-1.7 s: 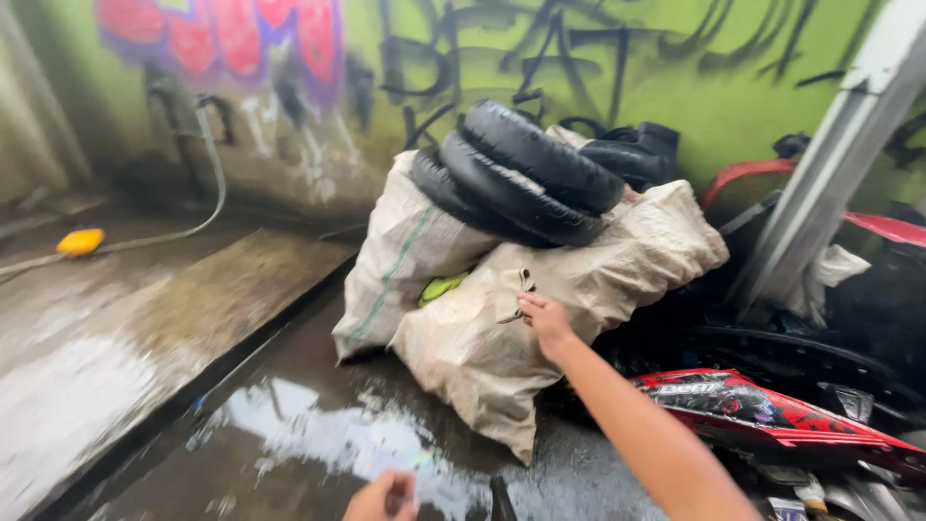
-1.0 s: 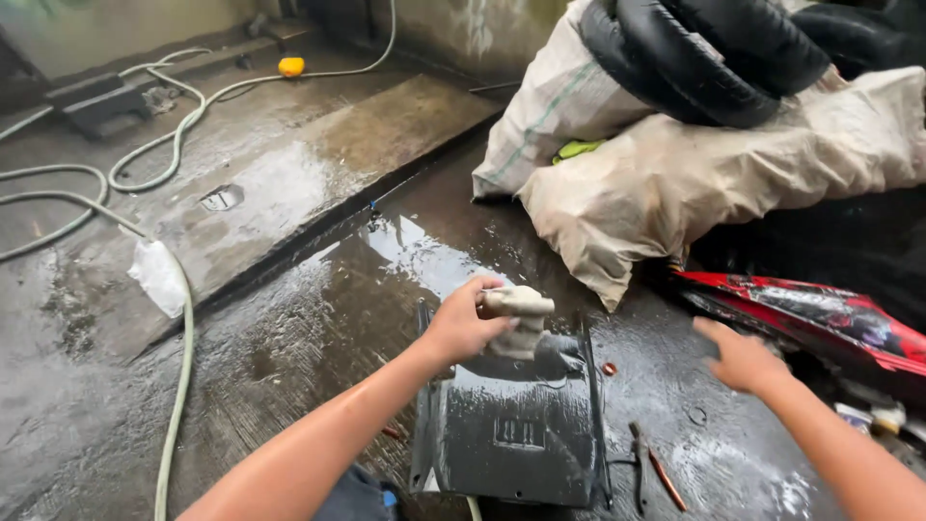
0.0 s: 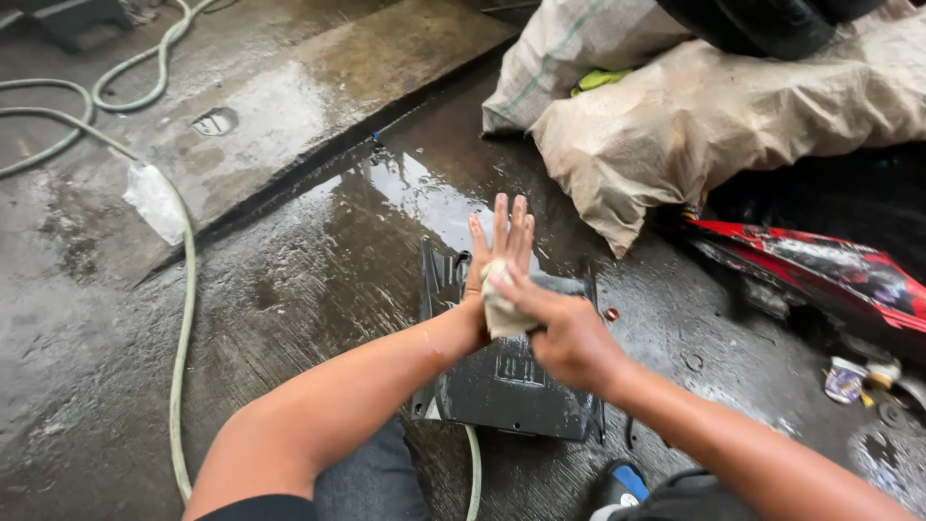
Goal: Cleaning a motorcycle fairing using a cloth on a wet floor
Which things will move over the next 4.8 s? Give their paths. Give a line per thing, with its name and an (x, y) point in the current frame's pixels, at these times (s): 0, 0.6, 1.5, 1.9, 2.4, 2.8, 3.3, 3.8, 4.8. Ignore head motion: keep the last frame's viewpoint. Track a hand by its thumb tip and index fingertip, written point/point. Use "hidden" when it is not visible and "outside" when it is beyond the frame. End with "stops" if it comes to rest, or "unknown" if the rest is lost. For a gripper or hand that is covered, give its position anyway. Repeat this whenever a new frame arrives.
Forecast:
beige cloth: (505, 300) (536, 257) (563, 293) (562, 315) (526, 314) (474, 284) (459, 271) (466, 297) (457, 314)
left hand: (507, 265)/(531, 222) (555, 274)/(554, 215) (541, 270)/(535, 276) (509, 289)/(511, 272) (443, 332)/(446, 328) (436, 372)/(439, 333) (444, 372)/(441, 333) (445, 374)/(442, 335) (444, 372)/(434, 330)
right hand: (534, 324)/(489, 282) (576, 274)/(526, 261) (567, 291)/(564, 275) (555, 316)/(545, 285) (535, 330)/(513, 298) (497, 285)/(469, 270) (483, 269)/(455, 256) (474, 296)/(457, 294) (462, 321)/(447, 315)

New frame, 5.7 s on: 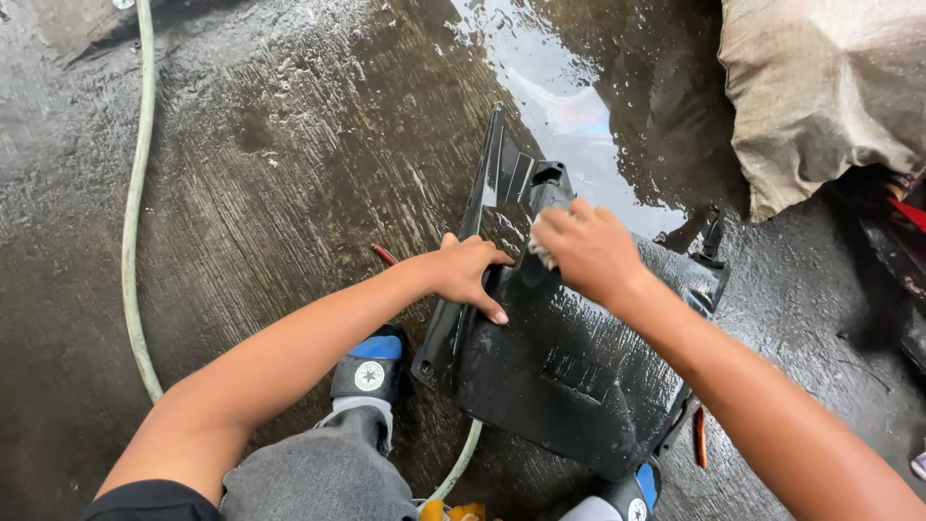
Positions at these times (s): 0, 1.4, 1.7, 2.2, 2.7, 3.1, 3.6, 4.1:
beige cloth: (543, 243) (525, 296) (566, 248) (548, 289) (596, 230) (641, 254) (692, 274) (764, 304)
right hand: (561, 237)/(547, 233) (553, 302)/(518, 278) (595, 268)/(548, 233) (567, 291)/(534, 272) (633, 232)/(581, 226) (678, 254)/(630, 255) (735, 278)/(684, 280) (808, 313)/(744, 294)

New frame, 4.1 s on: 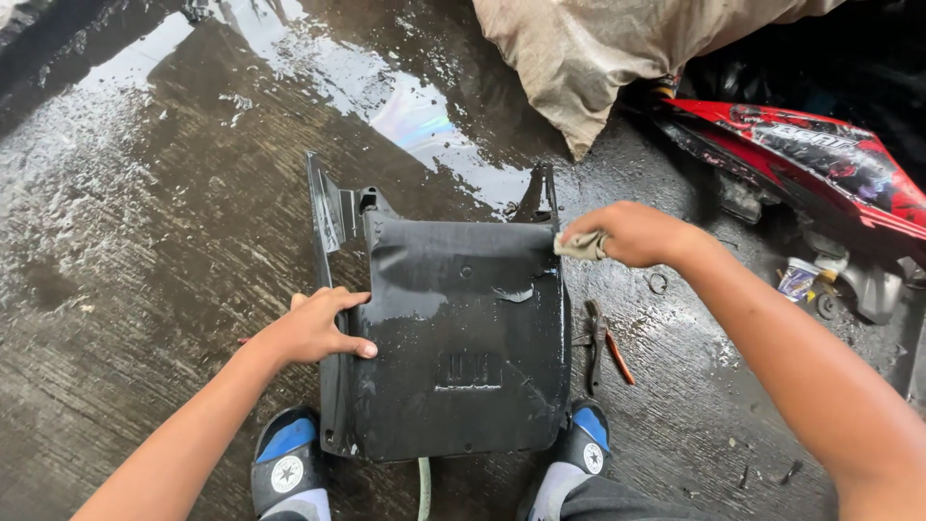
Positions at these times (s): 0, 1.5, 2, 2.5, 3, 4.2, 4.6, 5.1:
beige cloth: (580, 245) (490, 304) (485, 267) (464, 259) (443, 310) (540, 294) (542, 282) (534, 296)
right hand: (612, 238)/(564, 243) (527, 300)/(479, 290) (502, 290)/(469, 263) (496, 270)/(460, 263) (476, 302)/(431, 299) (574, 296)/(536, 306) (580, 280)/(536, 279) (555, 298)/(527, 285)

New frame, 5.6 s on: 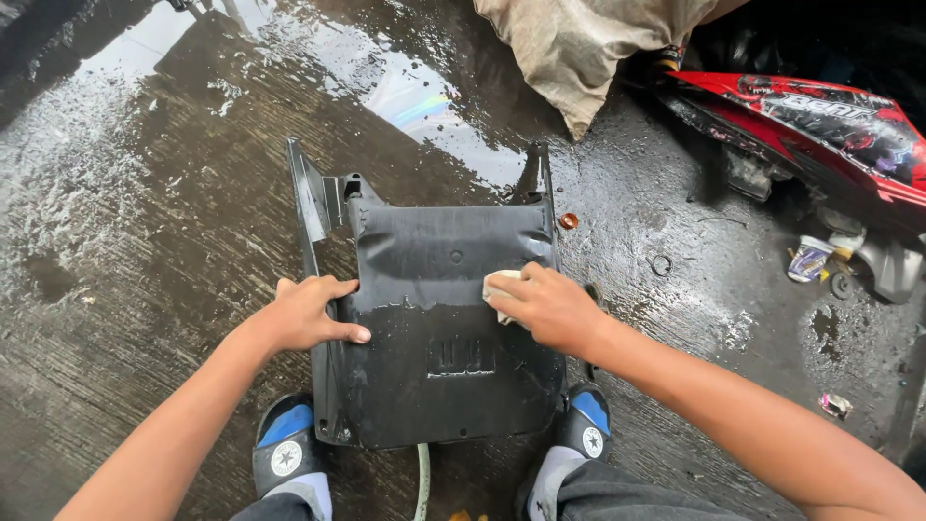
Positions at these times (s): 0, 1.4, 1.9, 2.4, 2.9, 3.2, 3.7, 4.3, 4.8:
beige cloth: (501, 292) (554, 250) (554, 213) (545, 281) (554, 355) (602, 286) (556, 266) (512, 338) (500, 320)
left hand: (368, 339)/(352, 285) (367, 335)/(350, 283) (364, 334)/(348, 283) (366, 335)/(347, 285) (366, 328)/(345, 269) (348, 353)/(367, 278) (413, 290)/(435, 253) stops
right hand: (510, 305)/(494, 294) (583, 257)/(536, 247) (583, 227)/(538, 200) (582, 291)/(535, 271) (585, 357)/(535, 336) (615, 276)/(596, 263) (567, 278)/(548, 252) (541, 335)/(504, 324) (534, 322)/(492, 312)

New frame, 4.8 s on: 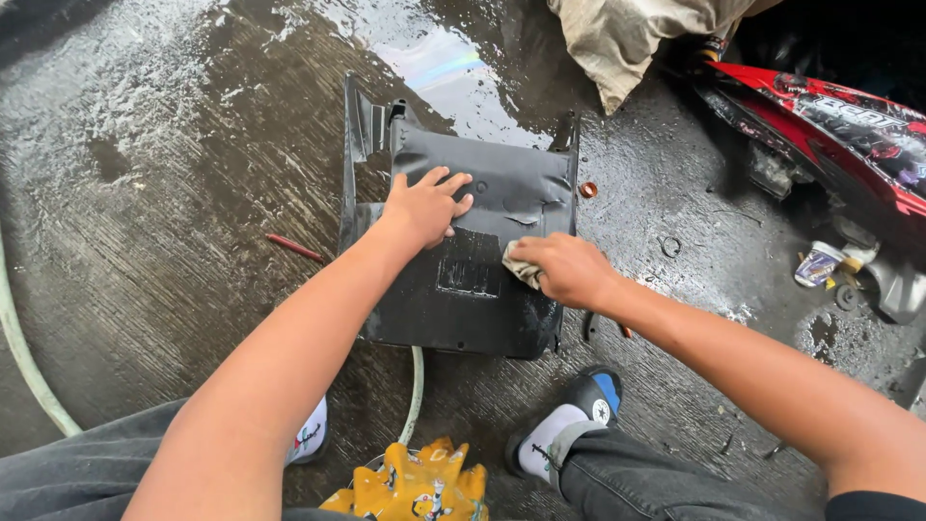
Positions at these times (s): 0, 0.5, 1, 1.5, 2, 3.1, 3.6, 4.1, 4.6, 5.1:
beige cloth: (521, 263) (543, 305) (567, 318) (557, 338) (556, 318) (483, 228) (479, 231) (456, 296) (430, 246) (407, 224)
left hand: (447, 230)/(468, 202) (448, 230)/(469, 202) (446, 230)/(468, 204) (444, 232)/(466, 205) (443, 231)/(465, 204) (427, 154)/(404, 100) (414, 199)/(404, 202) stops
right hand: (553, 269)/(514, 256) (576, 307)/(541, 299) (580, 320)/(555, 319) (581, 343)/(543, 329) (570, 325)/(550, 301) (505, 246)/(476, 215) (501, 249)/(472, 219) (485, 295)/(450, 281) (450, 255)/(418, 234) (432, 230)/(399, 206)

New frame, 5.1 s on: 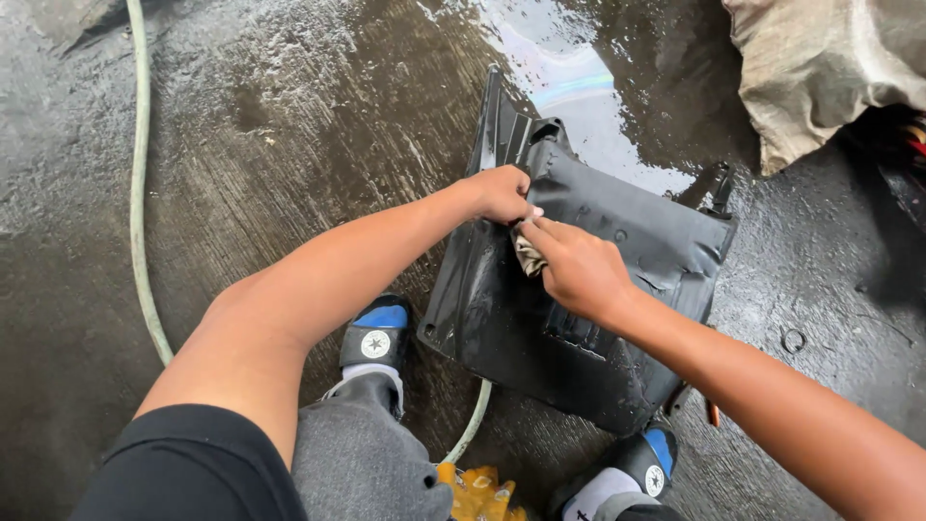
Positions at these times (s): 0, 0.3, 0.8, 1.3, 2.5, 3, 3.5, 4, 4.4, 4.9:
beige cloth: (530, 250) (519, 271) (494, 339) (534, 402) (584, 400) (654, 363) (612, 371) (584, 454) (614, 402) (669, 379)
left hand: (536, 214)/(520, 212) (536, 222)/(519, 216) (536, 219)/(519, 214) (535, 217)/(515, 212) (525, 214)/(510, 211) (523, 212)/(509, 207) (519, 207)/(502, 204) (526, 194)/(510, 190) (531, 194)/(516, 193) (544, 202)/(538, 151)
right hand: (555, 264)/(526, 228) (541, 286)/(508, 256) (499, 351)/(472, 333) (534, 446)/(517, 423) (590, 431)/(569, 421) (693, 368)/(645, 363) (637, 401)/(604, 361) (619, 474)/(577, 447) (614, 443)/(600, 426) (704, 395)/(664, 376)

